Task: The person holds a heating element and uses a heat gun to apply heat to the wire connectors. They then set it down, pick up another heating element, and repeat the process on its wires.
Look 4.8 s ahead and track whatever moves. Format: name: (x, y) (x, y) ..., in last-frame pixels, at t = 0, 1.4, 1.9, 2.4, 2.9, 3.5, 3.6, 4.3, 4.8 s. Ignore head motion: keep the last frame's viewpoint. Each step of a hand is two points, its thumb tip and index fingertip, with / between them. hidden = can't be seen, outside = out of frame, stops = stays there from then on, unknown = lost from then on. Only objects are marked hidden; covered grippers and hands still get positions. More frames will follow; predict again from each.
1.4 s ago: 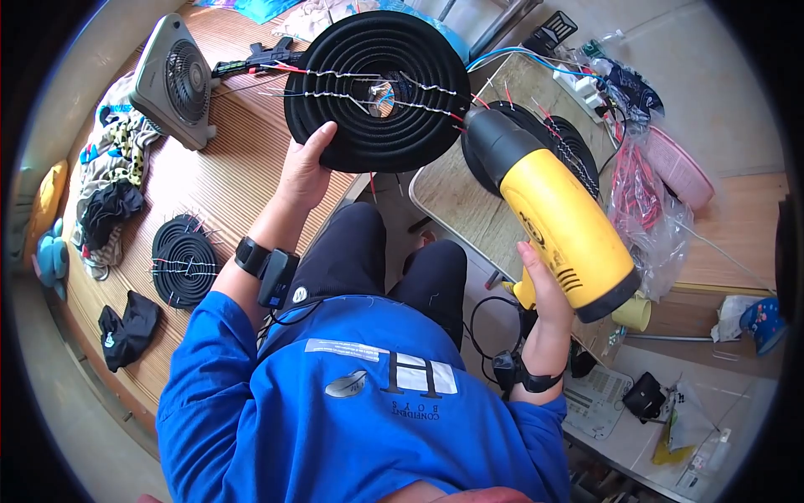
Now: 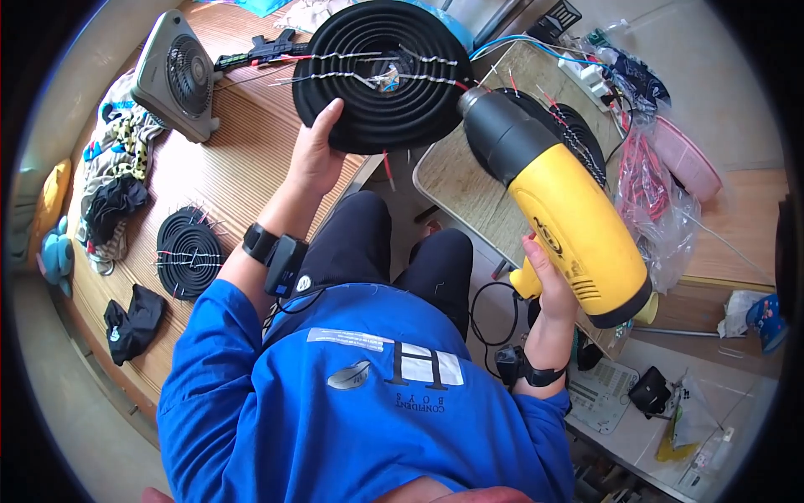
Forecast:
yellow and black heat gun: (563, 211) (601, 214) (592, 199) (622, 232) (626, 251) (612, 241) (602, 232) (556, 166) (541, 143)
black ribbed disc with wires: (382, 77) hidden (495, 164) (489, 159) (491, 159) (379, 104) (369, 107) (332, 135) (330, 136)
right hand: (532, 244)/(553, 213) (570, 250)/(593, 219) (564, 234)/(588, 200) (591, 255)/(606, 235) (596, 270)/(609, 252) (584, 263)/(601, 243) (575, 255)/(592, 233) (540, 203)/(556, 175) (529, 178)/(543, 151)

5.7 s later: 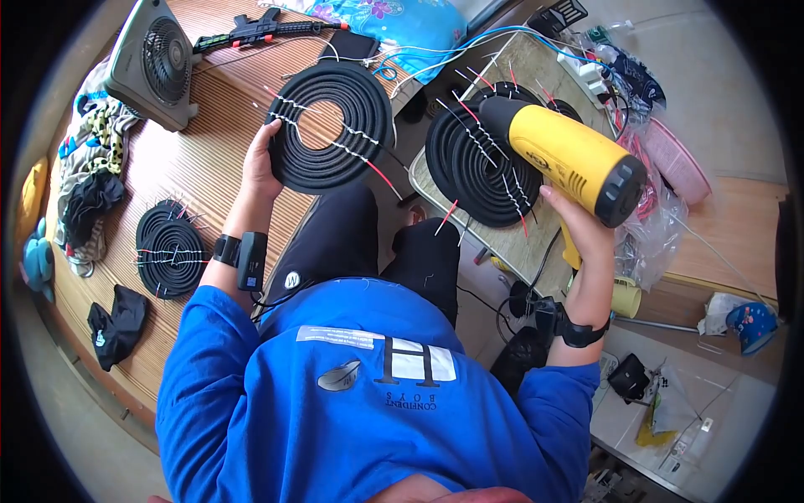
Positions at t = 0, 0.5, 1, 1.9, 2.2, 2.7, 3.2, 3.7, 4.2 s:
yellow and black heat gun: (562, 153) (631, 225) (645, 276) (636, 268) (633, 263) (630, 259) (627, 257) (626, 258) (626, 263)
black ribbed disc with wires: (327, 127) (454, 171) (564, 195) stops
left hand: (277, 123)/(288, 122) (430, 134)/(434, 128) (550, 174)/(543, 148) (474, 105)/(456, 101) (474, 104)/(451, 97) (478, 89)/(475, 93) (464, 88)/(450, 82) (469, 149)/(441, 113) (457, 139)/(430, 99)
right hand: (549, 191)/(562, 163) (603, 244)/(610, 232) (620, 290)/(626, 279) (611, 286)/(613, 275) (607, 283)/(614, 271) stops

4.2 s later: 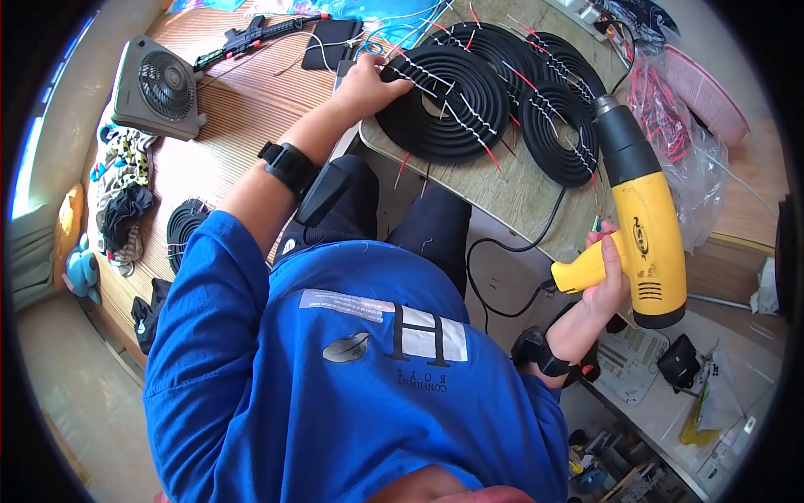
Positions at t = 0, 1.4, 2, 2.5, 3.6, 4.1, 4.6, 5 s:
yellow and black heat gun: (643, 210) (656, 228) (633, 186) (626, 161) (625, 162) (632, 142) (635, 159) (637, 190)
black ribbed disc with wires: (443, 104) (567, 133) stops
black ribbed disc with wires: hidden (435, 99) (448, 94) (450, 101) hidden (453, 104) (451, 90) (424, 38)
left hand: (409, 90)/(377, 59) (415, 67)/(390, 46) (421, 76)/(407, 53) (425, 84)/(414, 61) unknown
right hand: (610, 239)/(621, 222) (625, 250)/(635, 236) (597, 221)/(619, 195) (595, 199)/(620, 168) (599, 204)/(625, 172) (605, 186)/(632, 152) (604, 198)/(631, 165) (599, 225)/(627, 196)

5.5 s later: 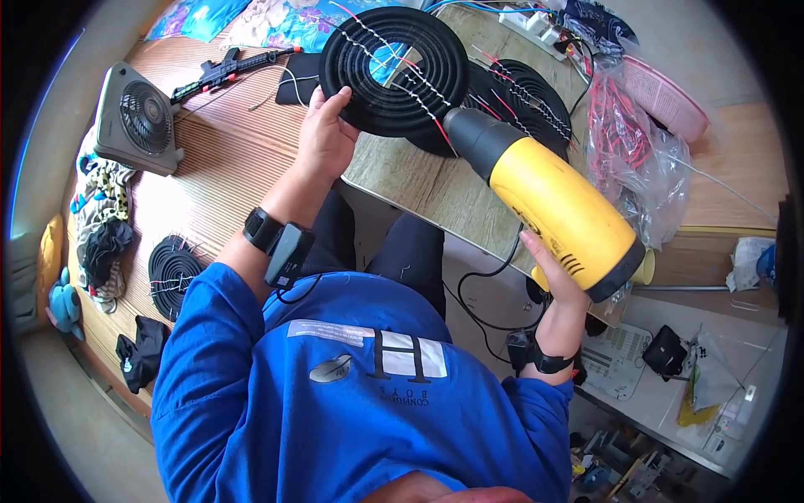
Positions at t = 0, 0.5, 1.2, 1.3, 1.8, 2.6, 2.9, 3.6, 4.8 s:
yellow and black heat gun: (548, 201) (543, 198) (550, 190) (554, 192) (601, 204) (604, 210) (592, 208) (583, 188) (611, 170)
black ribbed disc with wires: (393, 70) (382, 63) (375, 61) (375, 61) (397, 71) (528, 156) stops
black ribbed disc with wires: (450, 111) (450, 111) (450, 111) (450, 111) (450, 111) (450, 111) (442, 104) (437, 93) (385, 88)
left hand: (349, 91)/(344, 74) (339, 86)/(334, 70) (333, 83)/(329, 67) (332, 83)/(330, 67) (356, 83)/(353, 70) (356, 100)/(352, 96) (406, 106)/(383, 81) (409, 93)/(402, 69) (343, 80)/(339, 66)
right hand: (528, 238)/(551, 202) (522, 239)/(545, 201) (525, 232)/(548, 194) (527, 230)/(548, 194) (569, 232)/(587, 209) (574, 237)/(590, 217) (560, 242)/(582, 216) (549, 228)/(569, 198) (574, 199)/(588, 177)

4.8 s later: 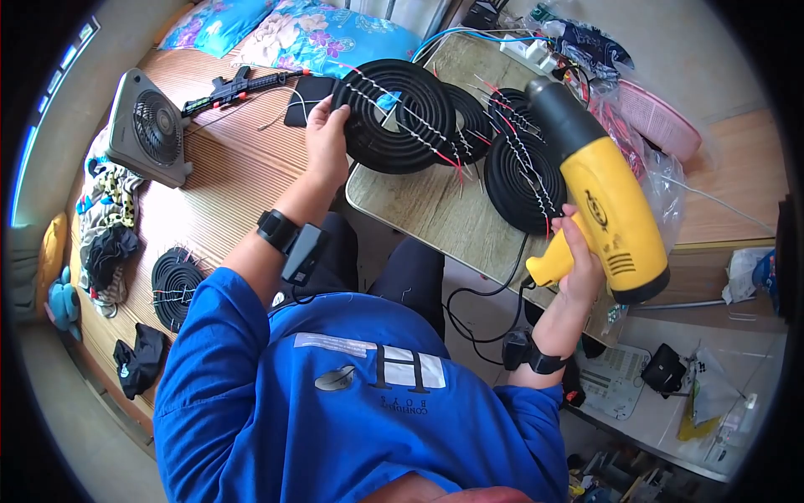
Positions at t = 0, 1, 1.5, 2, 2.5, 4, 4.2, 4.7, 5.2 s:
yellow and black heat gun: (603, 191) (557, 200) (458, 156) (413, 147) (450, 163) (397, 189) (407, 168) (397, 109) (418, 84)
black ribbed disc with wires: (392, 116) (163, 304) (179, 299) (177, 303) (169, 304) hidden (247, 116) (291, 124) (314, 129)
left hand: (352, 106)/(348, 92) (176, 268)/(174, 266) (191, 314)/(198, 326) (187, 315)/(189, 337) (172, 317)/(172, 323) unknown
right hand: (568, 220)/(581, 199) (521, 238)/(518, 214) (435, 196)/(433, 179) (392, 193)/(399, 174) (427, 208)/(429, 188) (383, 229)/(392, 204) (388, 216)/(403, 186) (377, 162)/(389, 124) (389, 145)/(404, 105)

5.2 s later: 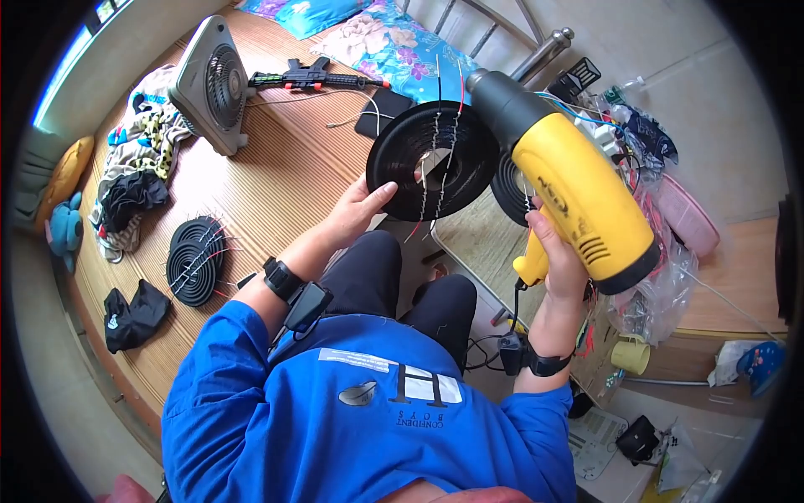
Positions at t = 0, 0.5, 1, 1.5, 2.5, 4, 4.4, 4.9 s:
yellow and black heat gun: (569, 179) (647, 274) (639, 312) (601, 265) (562, 240) (479, 245) (463, 234) (464, 239)
black ribbed disc with wires: (432, 161) (499, 188) (570, 257) stops
black ribbed disc with wires: (193, 269) (193, 269) (193, 269) (193, 269) (191, 273) (309, 164) stops
left hand: (391, 183)/(404, 172) (477, 187)/(479, 184) (542, 217)/(545, 200) (230, 261)/(230, 257) (195, 285)/(199, 288) (298, 177)/(310, 186) stops
right hand: (532, 217)/(550, 188) (611, 291)/(625, 275) (611, 328)/(624, 312) (572, 288)/(570, 268) (535, 268)/(538, 250) (461, 288)/(472, 260) (445, 274)/(456, 254) (449, 276)/(460, 251)

